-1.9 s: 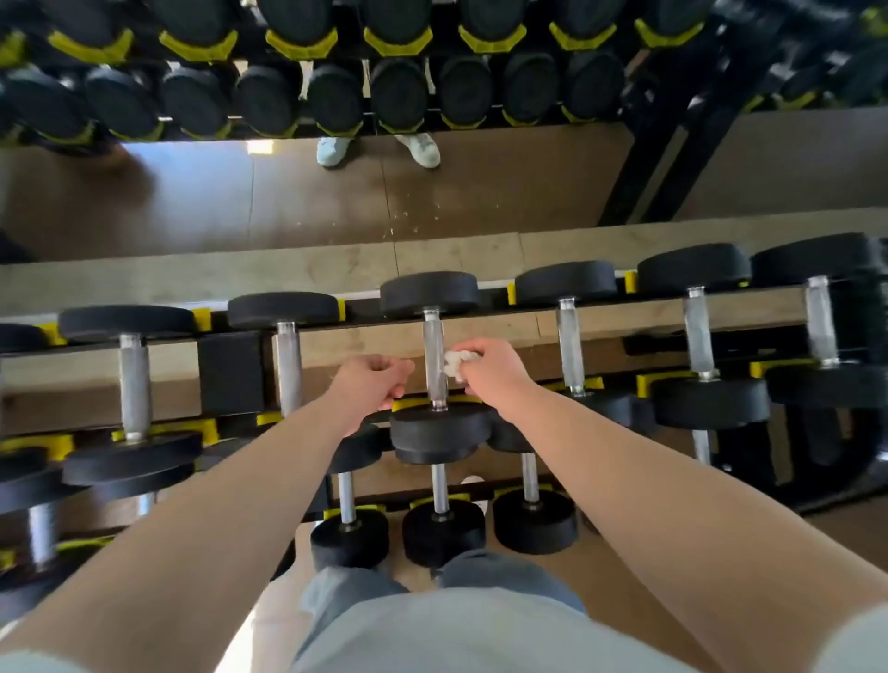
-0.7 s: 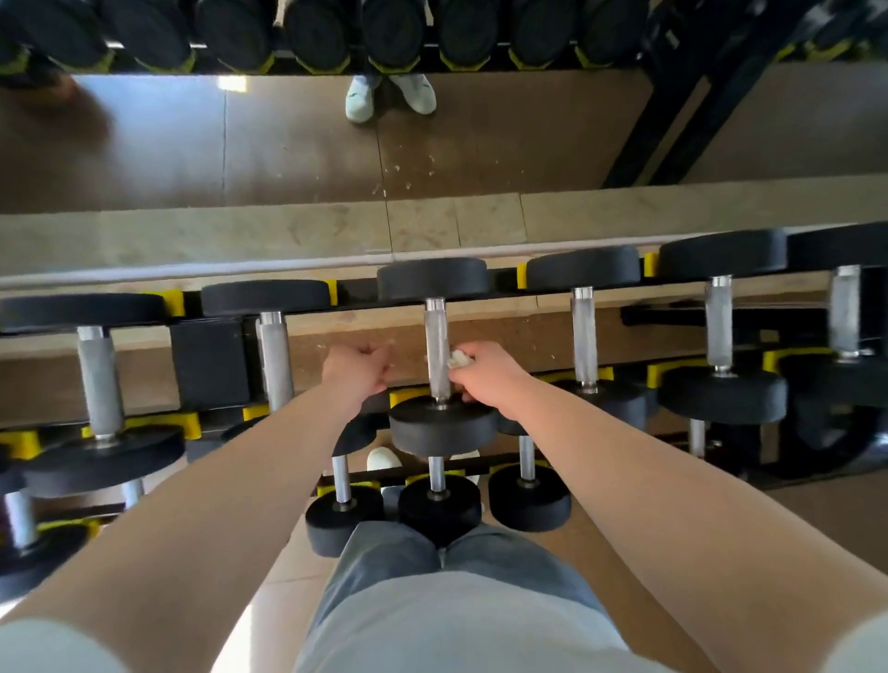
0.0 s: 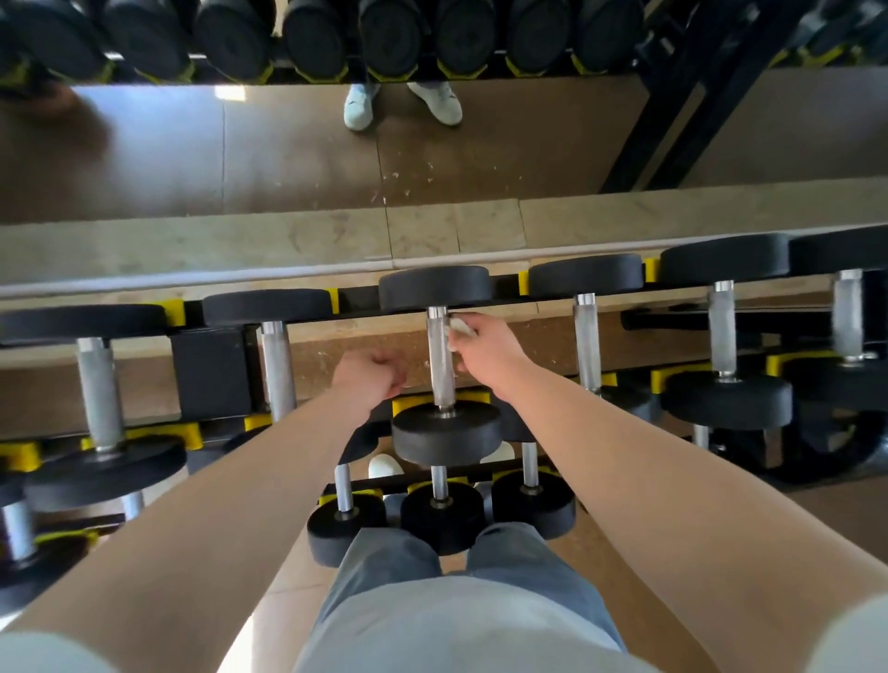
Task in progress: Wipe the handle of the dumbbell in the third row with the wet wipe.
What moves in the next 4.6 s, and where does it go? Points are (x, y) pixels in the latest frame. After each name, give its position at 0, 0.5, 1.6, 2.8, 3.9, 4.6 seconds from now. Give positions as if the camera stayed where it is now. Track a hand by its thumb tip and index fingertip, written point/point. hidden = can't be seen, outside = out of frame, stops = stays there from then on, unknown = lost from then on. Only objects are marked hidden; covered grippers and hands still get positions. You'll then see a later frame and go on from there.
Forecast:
crumpled white wet wipe: (459, 327) (459, 331) (454, 322) (424, 364) (423, 376) hidden
left hand: (404, 365)/(405, 354) (407, 364)/(406, 347) (418, 351)/(424, 357) (418, 365)/(425, 351) (427, 364)/(429, 362) (433, 346)/(436, 334)
right hand: (453, 331)/(446, 325) (458, 332)/(455, 309) (449, 327)/(452, 310) (446, 357)/(433, 350) (452, 390)/(443, 384) (450, 386)/(443, 373)

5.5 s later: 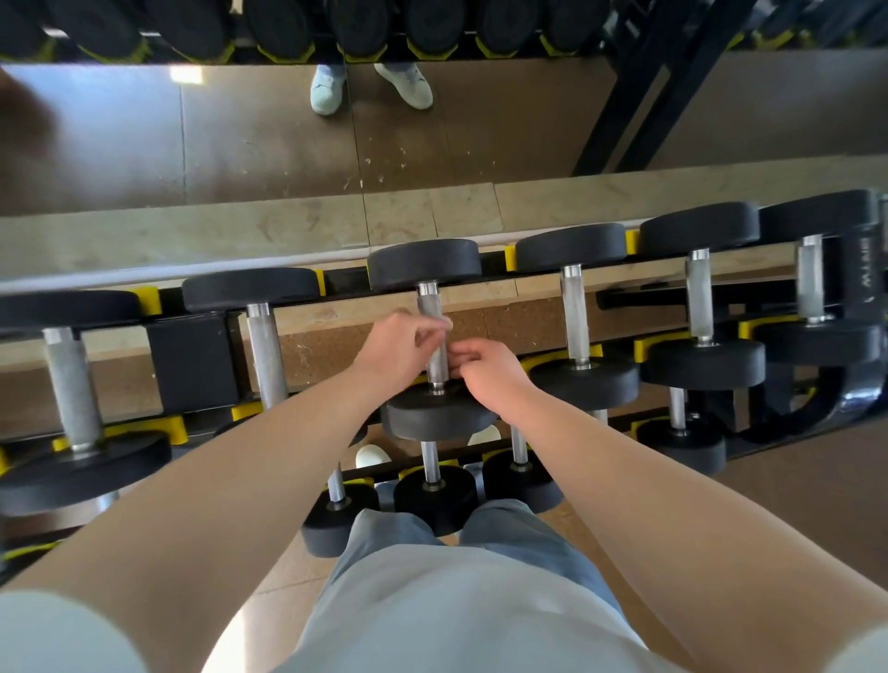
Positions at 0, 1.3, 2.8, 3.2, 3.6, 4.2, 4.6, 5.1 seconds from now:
crumpled white wet wipe: hidden hidden (450, 340) (440, 322) (429, 366) (420, 359) (430, 361) (442, 363)
left hand: (440, 332)/(451, 323) (429, 376)/(446, 355) (426, 347)/(434, 328) (427, 361)/(430, 338) (425, 360)/(431, 341) (411, 372)/(420, 345) (396, 372)/(411, 346) (406, 368)/(416, 348)
right hand: (461, 365)/(447, 345) (467, 366)/(453, 341) (447, 330)/(446, 321) (441, 312)/(443, 294) (432, 363)/(431, 356) (423, 352)/(420, 348) (419, 380)/(410, 380) (418, 381)/(407, 382)

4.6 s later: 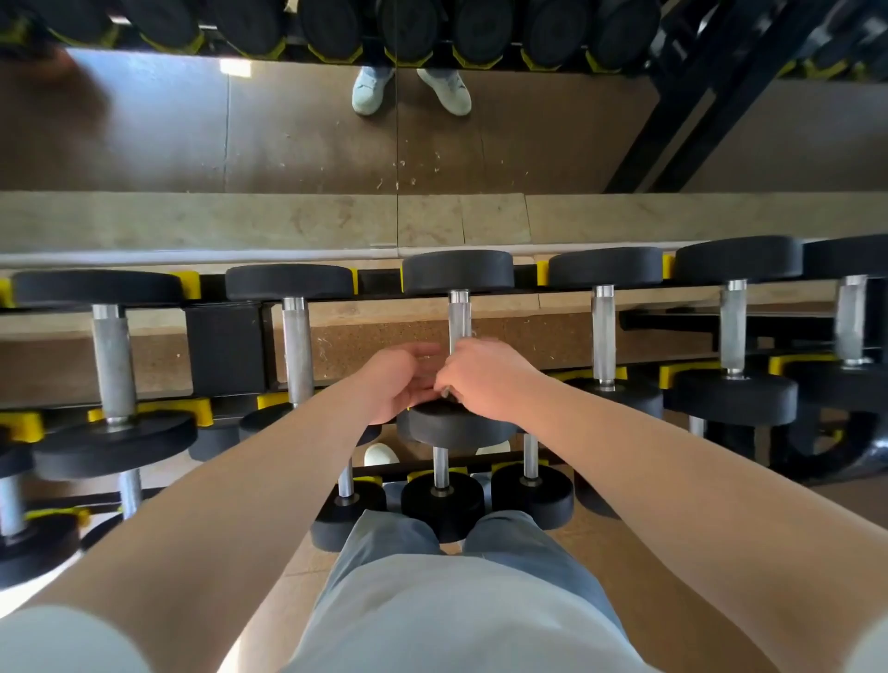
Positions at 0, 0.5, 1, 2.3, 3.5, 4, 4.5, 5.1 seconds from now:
crumpled white wet wipe: (456, 370) (468, 373) (479, 377) (481, 312) (457, 375) (500, 376) (595, 381) (689, 378)
left hand: (422, 378)/(438, 354) (431, 375)/(442, 355) (469, 335)/(466, 329) (440, 368)/(438, 349) (444, 376)/(452, 364) (457, 374)/(462, 362) (605, 378)/(589, 359) (683, 372)/(679, 364)
right hand: (444, 388)/(435, 387) (443, 388)/(431, 389) (482, 381)/(476, 384) (480, 313)/(475, 302) (457, 382)/(461, 373) (507, 375)/(503, 359) (603, 375)/(593, 355) (689, 374)/(680, 357)

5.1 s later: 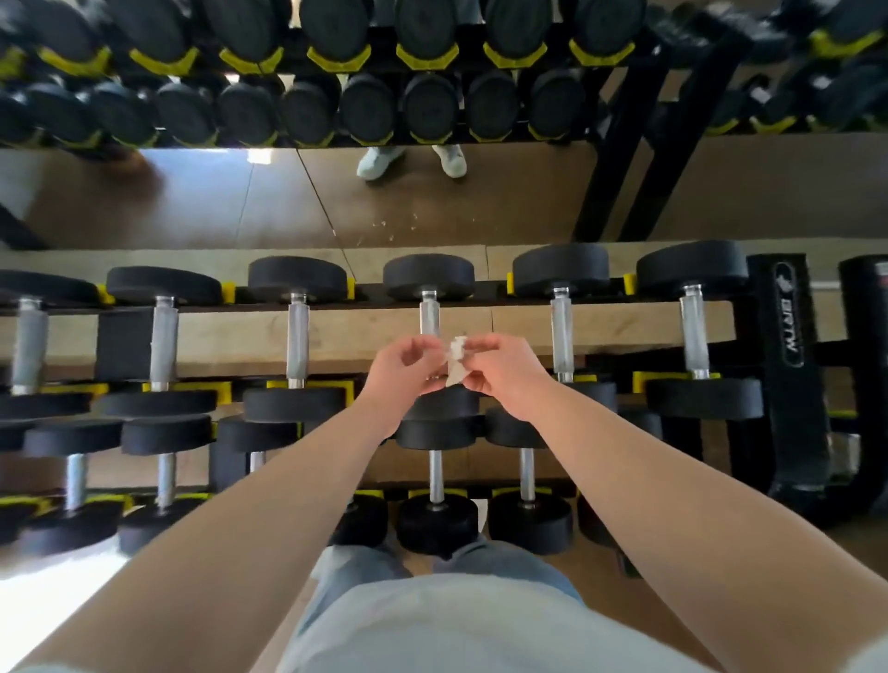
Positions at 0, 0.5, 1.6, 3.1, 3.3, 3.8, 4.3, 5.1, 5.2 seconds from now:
crumpled white wet wipe: (457, 361) (457, 344) (448, 350) (445, 355) (445, 316) (447, 314) (442, 311) (448, 340) (448, 362)
left hand: (441, 352)/(442, 346) (454, 346)/(446, 338) (427, 345)/(424, 336) (414, 363)/(421, 343) stops
right hand: (459, 359)/(457, 344) (464, 341)/(458, 327) (444, 350)/(439, 345) (445, 361)/(428, 354) (440, 313)/(431, 299) (440, 315)/(429, 300) (436, 307)/(441, 300) (442, 336)/(439, 342) (442, 361)/(440, 367)

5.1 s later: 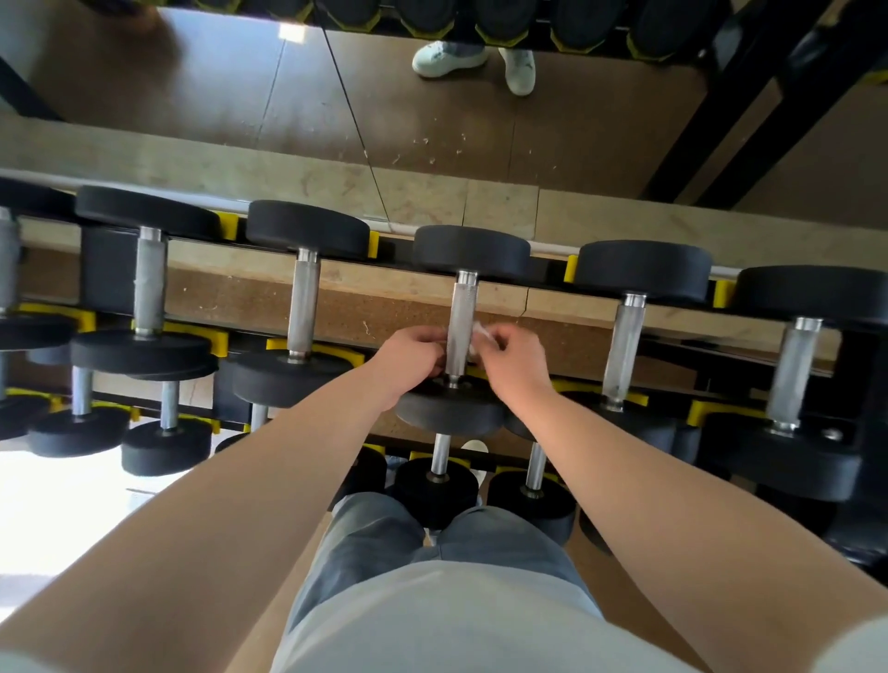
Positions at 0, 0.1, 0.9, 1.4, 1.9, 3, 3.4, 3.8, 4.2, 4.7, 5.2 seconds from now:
crumpled white wet wipe: (480, 337) (476, 362) (467, 298) (462, 308) (460, 322) (507, 348) (491, 324) (494, 311) (479, 353) (478, 366) (482, 321)
left hand: (441, 351)/(454, 331) (439, 350)/(452, 333) (434, 354)/(452, 332) (429, 353)/(450, 333) (426, 352)/(447, 333) (482, 317)/(452, 302) (473, 345)/(453, 320) (466, 309)/(453, 316) (477, 317)/(451, 316) (477, 325)/(451, 319) (469, 332)/(454, 322)
right hand: (473, 330)/(468, 337) (469, 359)/(466, 365) (463, 299)/(459, 282) (463, 306)/(452, 290) (461, 320)/(448, 306) (508, 336)/(501, 332) (489, 317)/(483, 309) (491, 304)/(489, 296) (475, 354)/(469, 360) (473, 370)/(469, 375) (478, 320)/(470, 322)

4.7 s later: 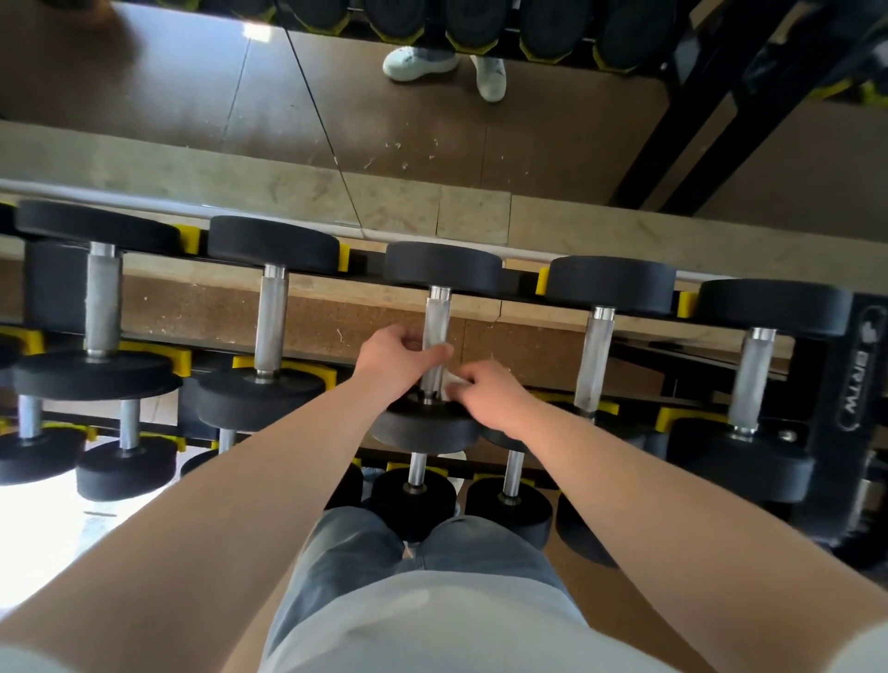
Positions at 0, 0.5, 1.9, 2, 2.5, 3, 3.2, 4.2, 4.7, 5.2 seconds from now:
crumpled white wet wipe: (452, 382) (455, 337) (459, 344) (460, 343) (466, 333) (445, 345) (427, 376) (425, 338) (427, 343) (432, 346)
left hand: (450, 341)/(424, 334) (442, 348)/(427, 338) (432, 348)/(425, 328) (441, 348)/(432, 328) (413, 338)/(408, 343) (361, 338)/(366, 311) (368, 337)/(370, 317) (360, 349)/(376, 311) (419, 356)/(421, 347) (426, 337)/(425, 328)
right hand: (447, 386)/(444, 391) (451, 336)/(443, 337) (456, 344)/(450, 331) (460, 340)/(451, 330) (471, 331)/(463, 318) (440, 346)/(432, 331) (426, 378)/(412, 367) (425, 341)/(426, 317) (429, 342)/(442, 322) (441, 348)/(438, 330)

